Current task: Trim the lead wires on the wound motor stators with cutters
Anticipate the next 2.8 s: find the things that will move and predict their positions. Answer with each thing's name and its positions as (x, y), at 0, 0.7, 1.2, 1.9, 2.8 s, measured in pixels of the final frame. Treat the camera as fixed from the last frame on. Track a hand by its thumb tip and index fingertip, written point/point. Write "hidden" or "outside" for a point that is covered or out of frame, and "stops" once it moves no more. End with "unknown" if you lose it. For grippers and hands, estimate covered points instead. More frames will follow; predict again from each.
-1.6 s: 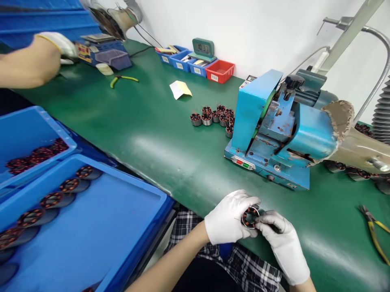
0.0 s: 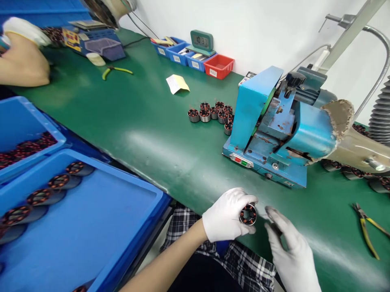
copper-wound motor stator: (247, 215) (248, 216) (251, 217) (256, 218) (257, 222)
left hand: (254, 232)/(257, 205) (255, 235)/(253, 211) (288, 271)/(289, 216) (255, 224)/(257, 222) (255, 223)/(258, 223)
right hand: (270, 226)/(267, 212) (278, 226)/(264, 215) (257, 226)/(249, 214) (271, 216)/(269, 228) unknown

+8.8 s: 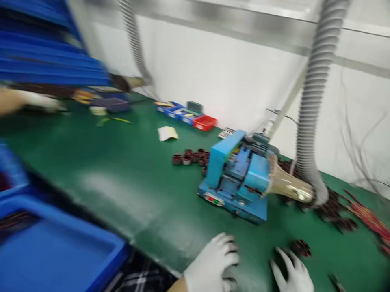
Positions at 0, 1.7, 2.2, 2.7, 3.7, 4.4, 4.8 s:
copper-wound motor stator: (177, 160) (191, 223) (224, 261) (220, 259) (219, 257) (219, 260) (218, 262)
left hand: outside/(244, 269) (193, 243)/(195, 214) (229, 289)/(229, 235) (225, 280)/(228, 241) (225, 279)/(221, 254) (223, 276)/(221, 265) (222, 282)/(218, 266)

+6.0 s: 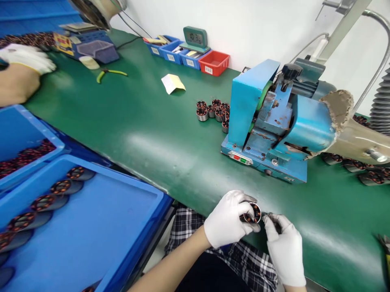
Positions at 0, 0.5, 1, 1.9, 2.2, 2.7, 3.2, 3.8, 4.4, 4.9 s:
copper-wound motor stator: (252, 213) (242, 205) (243, 208) (254, 210) (254, 215) (254, 211) (244, 206) (255, 224) (258, 228) (253, 222)
left hand: (259, 230)/(253, 220) (248, 220)/(245, 211) (224, 234)/(230, 205) (251, 213)/(254, 214) (252, 213)/(255, 213) (253, 213)/(256, 211) (248, 227)/(249, 200) (268, 253)/(265, 215) (263, 242)/(275, 229) (252, 239)/(264, 239)
right hand: (268, 215)/(265, 219) (251, 214)/(248, 218) (266, 218)/(264, 210) (270, 203)/(267, 214) (260, 212)/(257, 210) (264, 218)/(259, 208) (262, 208)/(252, 205) (269, 218)/(269, 228) (276, 225)/(272, 228) (264, 216)/(262, 222)

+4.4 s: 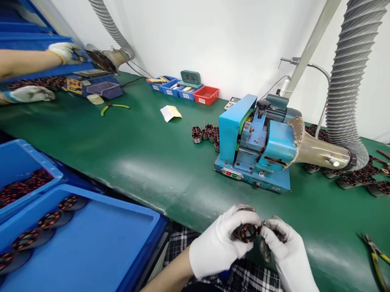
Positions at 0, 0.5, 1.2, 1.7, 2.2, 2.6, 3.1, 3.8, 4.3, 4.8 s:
copper-wound motor stator: (247, 230) (244, 229) (233, 220) (247, 220) (248, 230) (248, 233) (248, 233) (217, 213) (294, 209) hidden
yellow-handled wire cutters: (374, 252) (374, 252) (374, 252) (335, 251) (306, 249) (264, 248) (257, 247) (315, 221) outside (373, 239)
left hand: (251, 243)/(260, 228) (244, 244)/(253, 241) (236, 240)/(239, 214) (245, 224)/(249, 223) (244, 233)/(249, 234) (245, 234)/(247, 235) (245, 234)/(247, 235) (220, 215)/(221, 209) (276, 239)/(284, 216) (268, 242)/(276, 240)
right hand: (261, 225)/(261, 231) (253, 221)/(253, 229) (279, 222)/(271, 225) unknown

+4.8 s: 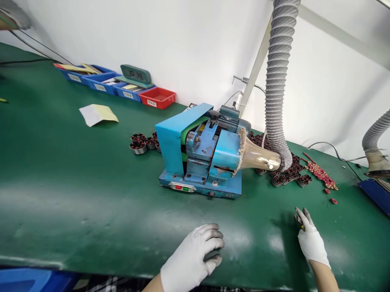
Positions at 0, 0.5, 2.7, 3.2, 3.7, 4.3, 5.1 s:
copper-wound motor stator: (138, 147) (138, 147) (138, 147) (137, 158) (179, 229) (190, 232) (188, 238)
yellow-handled wire cutters: (301, 221) (295, 223) hidden hidden hidden (289, 213) (289, 213)
left hand: (218, 256)/(224, 251) (217, 254)/(223, 252) (145, 164)/(133, 154) (141, 159)/(135, 156) (186, 240)/(181, 209) (195, 241)/(193, 208) (195, 248)/(194, 213)

